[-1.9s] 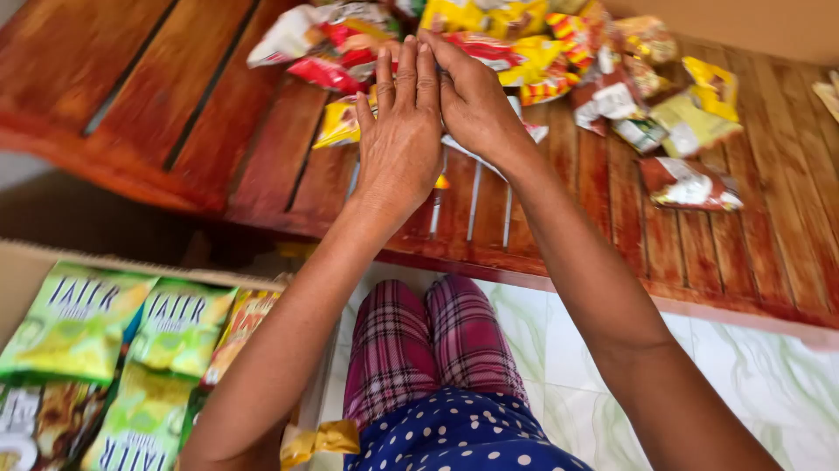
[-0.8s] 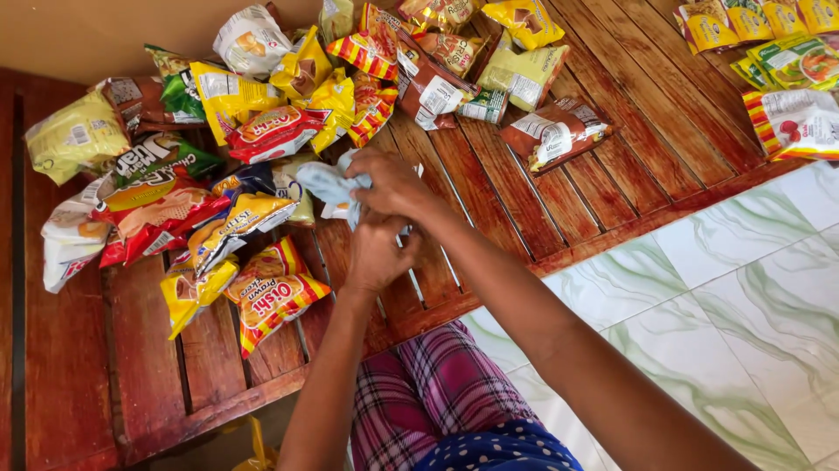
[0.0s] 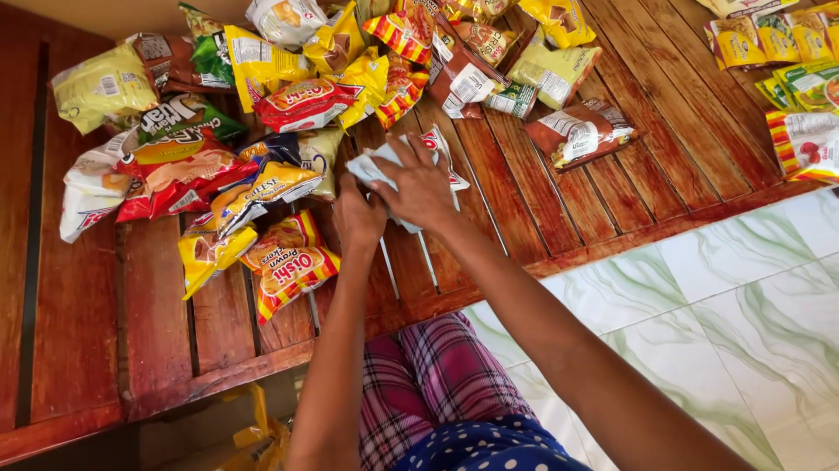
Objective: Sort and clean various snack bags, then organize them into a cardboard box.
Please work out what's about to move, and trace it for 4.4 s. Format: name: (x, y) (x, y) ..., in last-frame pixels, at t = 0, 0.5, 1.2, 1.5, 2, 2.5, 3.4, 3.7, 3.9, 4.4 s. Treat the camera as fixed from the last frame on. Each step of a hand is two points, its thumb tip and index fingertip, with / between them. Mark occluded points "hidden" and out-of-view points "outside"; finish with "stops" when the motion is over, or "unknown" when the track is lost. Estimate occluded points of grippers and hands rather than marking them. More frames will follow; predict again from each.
light blue cloth: (383, 173) (403, 177) (452, 138) (405, 169) (432, 232) (413, 185) (482, 157) (483, 144) (465, 124) (437, 195)
white Loaded snack bag: (437, 164) (389, 186) (404, 178) (433, 168) (409, 176) (394, 181) (425, 177) (431, 192) stops
left hand: (378, 189)/(357, 178) (385, 193)/(377, 195) (380, 199)/(374, 199) (380, 205)/(376, 199) (372, 207)/(373, 201) (387, 197)/(378, 201) (439, 238)/(437, 203) (388, 187)/(377, 167) (382, 187)/(370, 178) (402, 211)/(391, 187)
right hand: (374, 191)/(377, 164) (403, 163)/(402, 151) (475, 108)/(476, 79) (375, 189)/(369, 185) (397, 218)/(395, 213) (406, 158)/(399, 141) (497, 125)/(489, 118) (495, 102)/(493, 86) (478, 79)/(472, 61) (400, 190)/(404, 189)

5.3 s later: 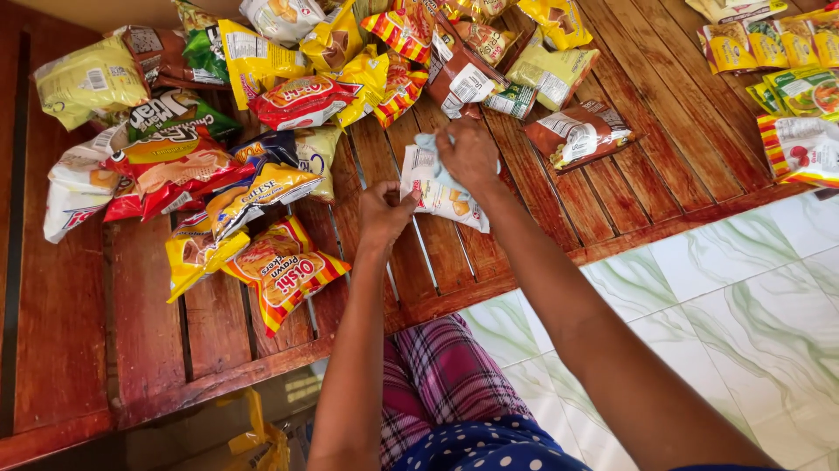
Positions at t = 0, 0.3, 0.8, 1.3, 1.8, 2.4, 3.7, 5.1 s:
light blue cloth: (439, 154) (472, 125) (379, 185) (424, 175) (458, 156) (391, 192) (543, 113) (543, 113)
white Loaded snack bag: (442, 190) (428, 186) (452, 188) (405, 198) (406, 191) (378, 201) (427, 208) (402, 209)
left hand: (420, 193)/(410, 189) (405, 194)/(394, 215) (386, 204)/(386, 216) (394, 198)/(387, 218) (377, 195)/(370, 212) (374, 206)/(366, 208) (387, 182)/(386, 181) (388, 183)/(388, 177)
right hand: (440, 132)/(445, 140) (487, 80)/(486, 79) (385, 180)/(381, 170) (427, 149)/(425, 141) (467, 132)/(465, 132) (383, 184)/(381, 173) (459, 109)/(452, 108) (425, 162)/(417, 180)

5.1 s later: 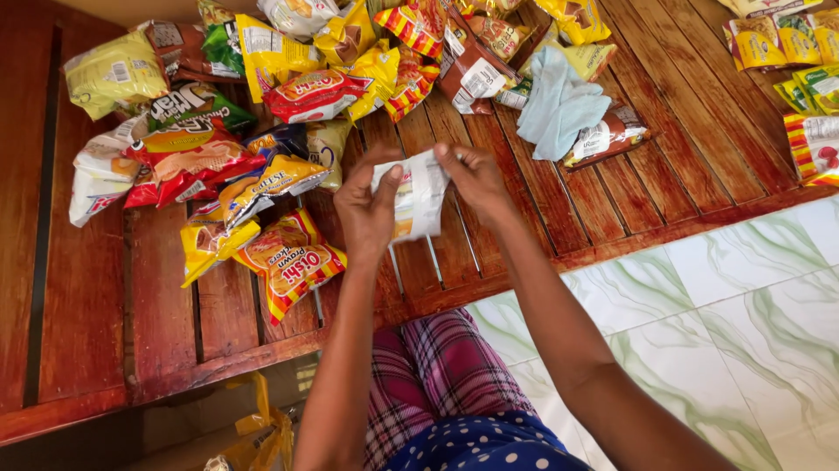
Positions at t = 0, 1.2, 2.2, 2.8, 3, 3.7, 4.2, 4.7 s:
left hand: (399, 169)/(399, 163) (376, 173)/(382, 175) (372, 179)/(378, 185) (367, 180)/(375, 180) (369, 172)/(366, 195) (357, 180)/(359, 205) (367, 194)/(360, 193) (358, 192)/(345, 174)
right hand: (437, 150)/(430, 169) (437, 160)/(440, 154) (452, 141)/(439, 167) (465, 150)/(467, 159) (461, 151)/(460, 170) (451, 154)/(457, 173) (446, 167)/(461, 185) (448, 166)/(452, 168)

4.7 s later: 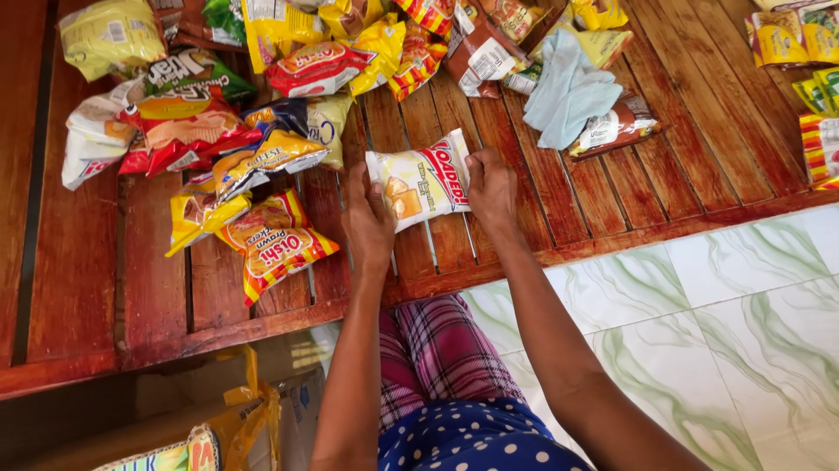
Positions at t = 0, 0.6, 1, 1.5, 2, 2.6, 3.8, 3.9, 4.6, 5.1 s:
white Loaded snack bag: (419, 181) (416, 185) (415, 169) (193, 240) outside outside outside outside outside outside
left hand: (375, 181)/(362, 162) (372, 187)/(359, 169) (361, 184)/(348, 162) (118, 297)/(69, 279) outside outside outside outside outside outside
right hand: (469, 157)/(473, 159) (455, 161)/(463, 163) (460, 148)/(461, 152) (262, 163)/(282, 176) (64, 342)/(100, 342) outside outside outside outside outside

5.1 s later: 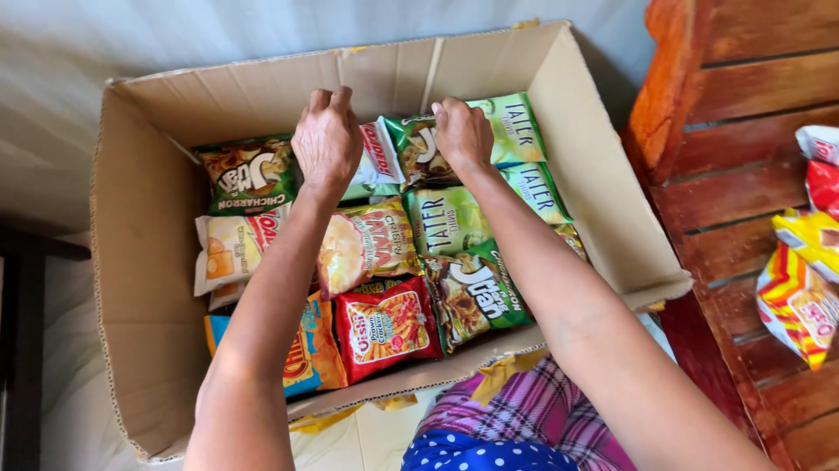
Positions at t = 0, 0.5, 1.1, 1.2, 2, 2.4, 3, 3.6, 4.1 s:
left hand: (346, 108)/(349, 93) (527, 57)/(536, 37) outside outside outside outside outside outside outside
right hand: (434, 105)/(446, 118) (573, 38)/(577, 55) outside outside outside outside outside outside outside

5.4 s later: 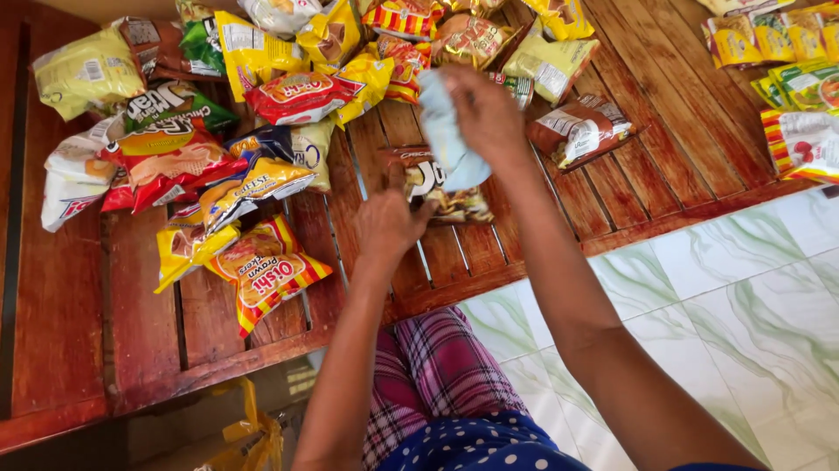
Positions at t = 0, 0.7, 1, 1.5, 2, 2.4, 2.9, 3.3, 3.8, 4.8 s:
light blue cloth: (448, 131) (441, 171) (469, 149) (433, 168) (464, 158) (492, 138) (429, 145) (453, 158) (472, 158) (451, 162)
brown Mang Juan chicharron bag: (435, 187) (417, 181) (436, 180) (461, 150) (434, 165) (446, 181) (419, 182) (429, 184) (416, 180) (414, 180)
left hand: (434, 204)/(394, 160) (449, 205)/(397, 170) (464, 204)/(410, 194) (450, 198)/(426, 162) (451, 185)/(412, 154) (404, 152)/(390, 154) (391, 161)/(391, 155) (390, 167)/(390, 161) (375, 160)/(379, 157) (384, 169)/(385, 166)
right hand: (448, 81)/(440, 68) (433, 142)/(435, 138) (471, 110)/(473, 102) (430, 176)/(424, 152) (467, 129)/(467, 115) (518, 101)/(513, 87) (424, 156)/(421, 135) (457, 143)/(455, 126) (482, 131)/(484, 131) (459, 135)/(460, 128)

